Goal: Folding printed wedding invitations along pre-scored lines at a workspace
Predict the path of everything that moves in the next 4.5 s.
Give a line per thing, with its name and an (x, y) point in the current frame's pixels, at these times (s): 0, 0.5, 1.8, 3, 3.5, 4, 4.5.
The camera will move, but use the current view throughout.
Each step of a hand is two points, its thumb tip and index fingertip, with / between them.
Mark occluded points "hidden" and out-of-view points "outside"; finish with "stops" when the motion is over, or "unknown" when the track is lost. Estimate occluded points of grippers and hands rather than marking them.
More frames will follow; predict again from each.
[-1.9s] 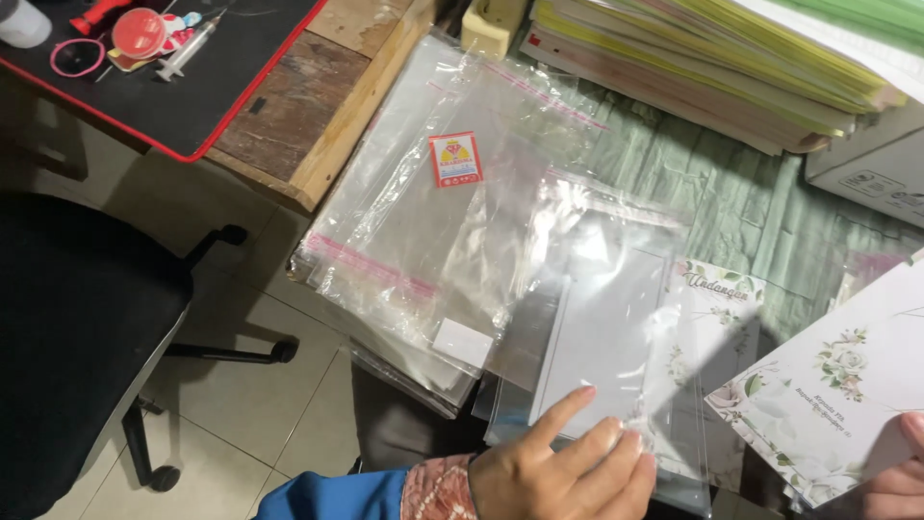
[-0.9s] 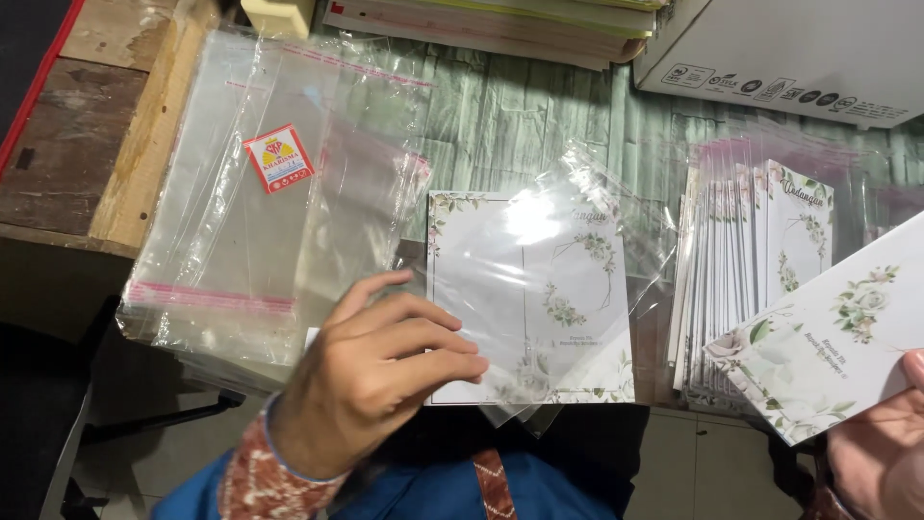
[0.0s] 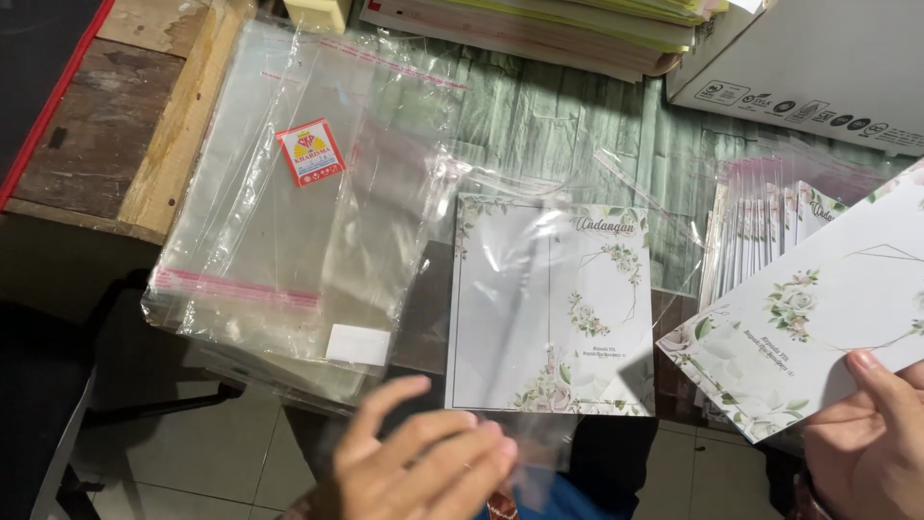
folded floral invitation: (816, 303) (826, 305) (667, 336) (840, 309) (836, 263) (832, 211) (828, 153)
clear plastic sleeve: (498, 311) (554, 313) (579, 356) (554, 327) (562, 324) (563, 324) (589, 322)
left hand: (505, 448)/(505, 448) (515, 425)/(512, 415) outside (544, 249)/(548, 251) (575, 238)/(578, 242) (597, 238)/(599, 240) (635, 245)/(634, 244)
right hand: (862, 352)/(907, 414) (866, 362)/(916, 387) (658, 365)/(705, 346) (808, 355)/(850, 328) unknown

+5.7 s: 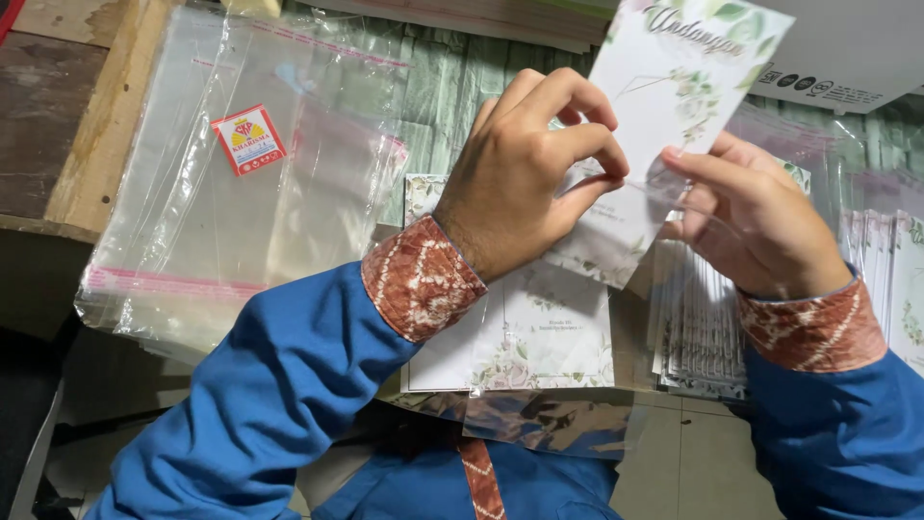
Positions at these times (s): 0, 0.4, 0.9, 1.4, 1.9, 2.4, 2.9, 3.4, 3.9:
folded floral invitation: (664, 137) (765, 92) (743, 94) (719, 101) (707, 104) (667, 100) (655, 114) (613, 165) (561, 216)
clear plastic sleeve: (577, 289) (553, 285) (555, 297) (562, 301) (566, 297) (588, 253) (578, 217) (575, 216) (562, 220)
left hand: (613, 179)/(610, 173) (565, 200)/(570, 183) (573, 187)/(574, 187) (592, 192)/(586, 182) (599, 183)/(595, 177) (640, 142)/(629, 136) (563, 185)/(538, 117) (548, 207)/(558, 169) (561, 200)/(568, 166)
right hand: (675, 158)/(657, 138) (838, 86)/(817, 82) (809, 87)/(831, 68) (788, 77)/(802, 57) (773, 71)/(790, 47) (669, 122)/(684, 139) (676, 130)/(662, 137) (700, 127)/(729, 74) (694, 126)/(664, 139)

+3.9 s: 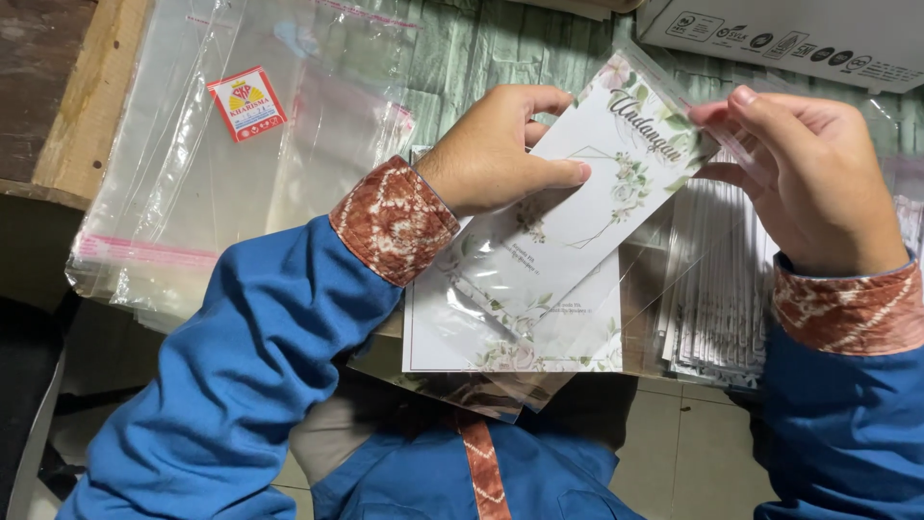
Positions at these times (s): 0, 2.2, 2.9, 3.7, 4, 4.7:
folded floral invitation: (580, 195) outside outside outside hidden hidden
clear plastic sleeve: (580, 199) outside outside outside hidden hidden
clear plastic sleeve: hidden hidden hidden (609, 235) (565, 230) (501, 244)
left hand: (587, 175)/(595, 138) outside (858, 335)/(857, 275) (557, 423)/(540, 304) (502, 358)/(527, 343) (525, 361)/(515, 353)
right hand: (735, 97)/(700, 112) outside outside (856, 347)/(842, 345) (712, 318)/(709, 321) (685, 330)/(678, 329)

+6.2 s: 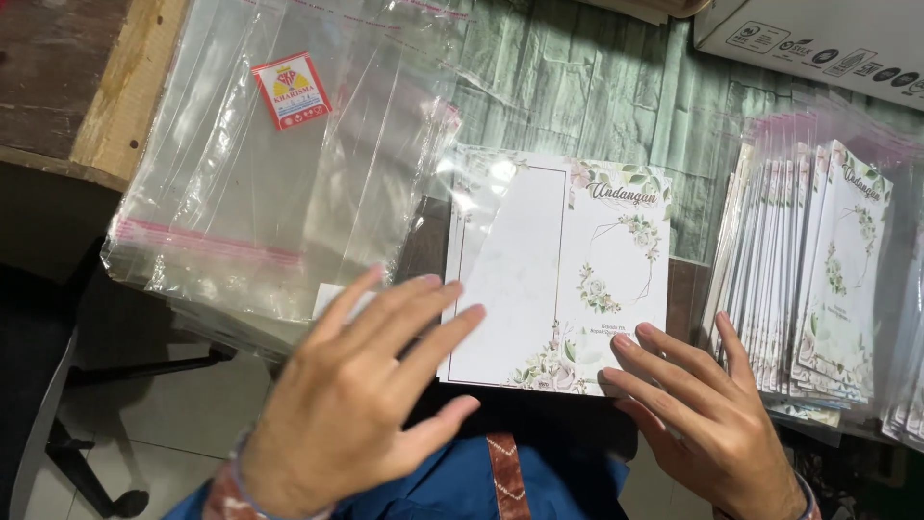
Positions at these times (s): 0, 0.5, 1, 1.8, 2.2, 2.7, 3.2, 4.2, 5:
floral invitation sheet with blue-cornered back: (560, 274) (569, 280) (580, 286) (577, 353) (617, 397) (608, 419) (595, 418) stops
left hand: (470, 400)/(465, 300) (522, 407)/(480, 282) (569, 401)/(573, 392) (486, 308)/(499, 224) (500, 370)/(507, 307) (578, 461)/(566, 356) (587, 356)/(575, 347) (575, 349)/(585, 343) (586, 355)/(590, 341)
right hand: (618, 404)/(608, 370) (678, 380)/(654, 374) (766, 369)/(736, 327) (695, 461)/(681, 427) outside/(731, 455) (660, 404)/(686, 401) (617, 345)/(638, 351) (606, 347)/(620, 336) (612, 350)/(618, 358)

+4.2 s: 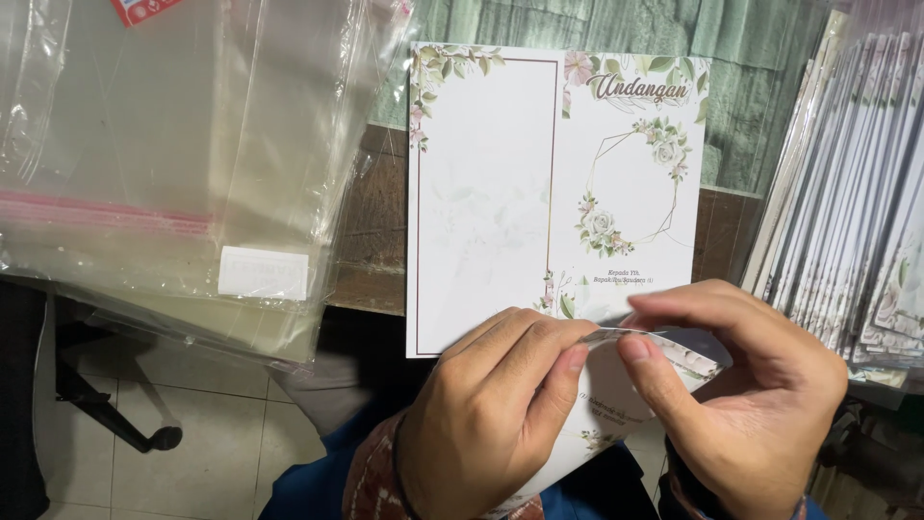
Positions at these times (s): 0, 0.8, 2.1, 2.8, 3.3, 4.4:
floral invitation sheet with blue-cornered back: (599, 404) (603, 413) (613, 408) (680, 383) (671, 378) (549, 336)
left hand: (576, 347)/(591, 332) (591, 355)/(597, 335) (596, 367)/(613, 349) (537, 393)/(543, 341) (530, 391)/(531, 350) (454, 307)/(462, 273)
right hand: (621, 327)/(641, 312) (628, 334)/(637, 343) (625, 336)/(638, 358) outside/(895, 322) (839, 338)/(879, 298) (709, 282)/(676, 254)

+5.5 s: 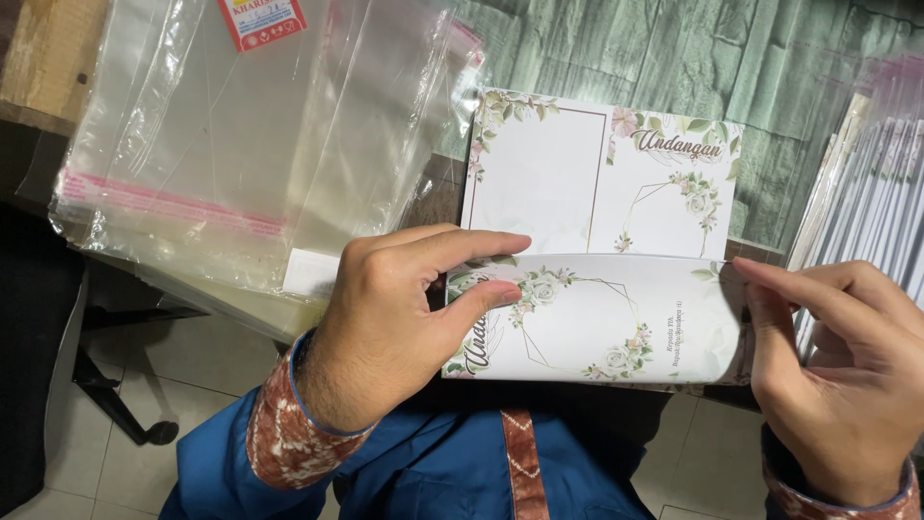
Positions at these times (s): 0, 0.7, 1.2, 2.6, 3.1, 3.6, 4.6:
floral invitation sheet with blue-cornered back: (592, 318) (594, 332) (603, 345) (602, 360) (594, 366) (596, 369) (594, 301)
left hand: (521, 287)/(523, 244) (515, 288)/(518, 267) (519, 297)/(522, 274) (531, 309)/(538, 285) (517, 309)/(549, 292) (502, 309)/(563, 292) (464, 258)/(567, 243)
right hand: (754, 276)/(749, 258) (751, 313)/(747, 280) (740, 326)/(757, 294) (744, 334)/(720, 284) (742, 344)/(675, 291) (746, 355)/(661, 290) (729, 270)/(656, 237)

